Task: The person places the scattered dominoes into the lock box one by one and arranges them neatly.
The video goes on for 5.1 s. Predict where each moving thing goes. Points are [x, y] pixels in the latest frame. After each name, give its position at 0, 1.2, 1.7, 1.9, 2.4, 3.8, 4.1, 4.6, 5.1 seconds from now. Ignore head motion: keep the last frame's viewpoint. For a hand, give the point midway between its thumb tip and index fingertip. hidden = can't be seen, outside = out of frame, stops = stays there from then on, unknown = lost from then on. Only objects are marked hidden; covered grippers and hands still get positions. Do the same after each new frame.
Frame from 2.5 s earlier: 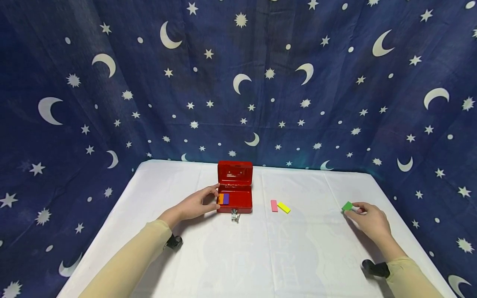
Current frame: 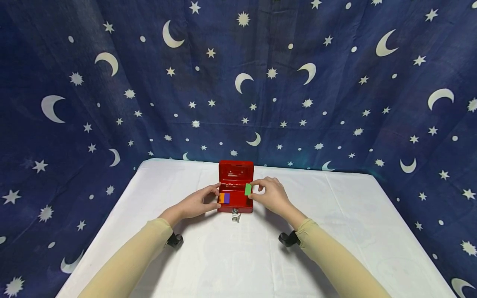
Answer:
green domino: [248, 190] [234, 197] stops
right hand: [251, 191] [236, 198] [235, 200] [236, 200] [235, 200] [235, 198] [241, 194] [263, 190] [276, 196]

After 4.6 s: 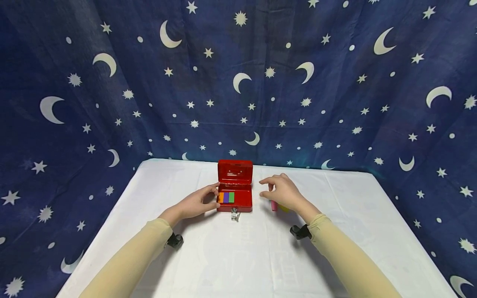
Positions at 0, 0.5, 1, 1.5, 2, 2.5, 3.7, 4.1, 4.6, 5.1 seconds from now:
right hand: [261, 189] [275, 195] [283, 204] [286, 209] [286, 210] [290, 213] stops

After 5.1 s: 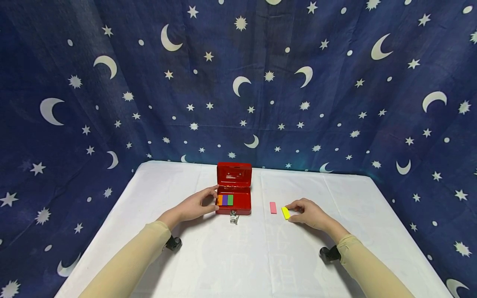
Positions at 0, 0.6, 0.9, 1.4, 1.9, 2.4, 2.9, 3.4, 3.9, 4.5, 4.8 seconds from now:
yellow domino: [285, 213] [286, 208] [282, 202] [273, 199] [265, 197] [258, 197] [253, 196] [247, 196] [243, 195] [239, 195] [238, 196]
right hand: [289, 215] [289, 210] [285, 205] [275, 202] [268, 199] [262, 199] [255, 198] [250, 198] [246, 197] [242, 198] [242, 197]

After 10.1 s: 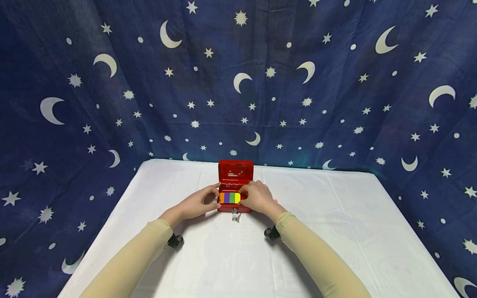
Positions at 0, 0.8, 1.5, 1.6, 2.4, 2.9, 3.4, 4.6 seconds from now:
right hand: [241, 200] [255, 188] [276, 198] [277, 199] [278, 206] stops

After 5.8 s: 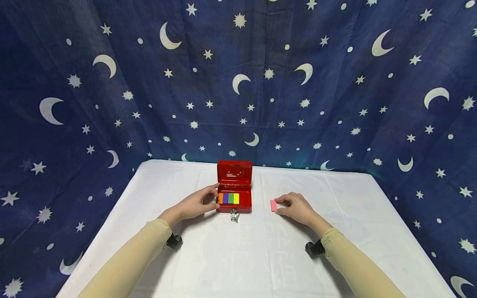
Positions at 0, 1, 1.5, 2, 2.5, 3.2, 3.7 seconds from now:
pink domino: [274, 205] [274, 205] [274, 205] [274, 201] [270, 196] [262, 192] [257, 192]
right hand: [278, 208] [278, 208] [278, 208] [278, 204] [273, 198] [265, 194] [260, 194]

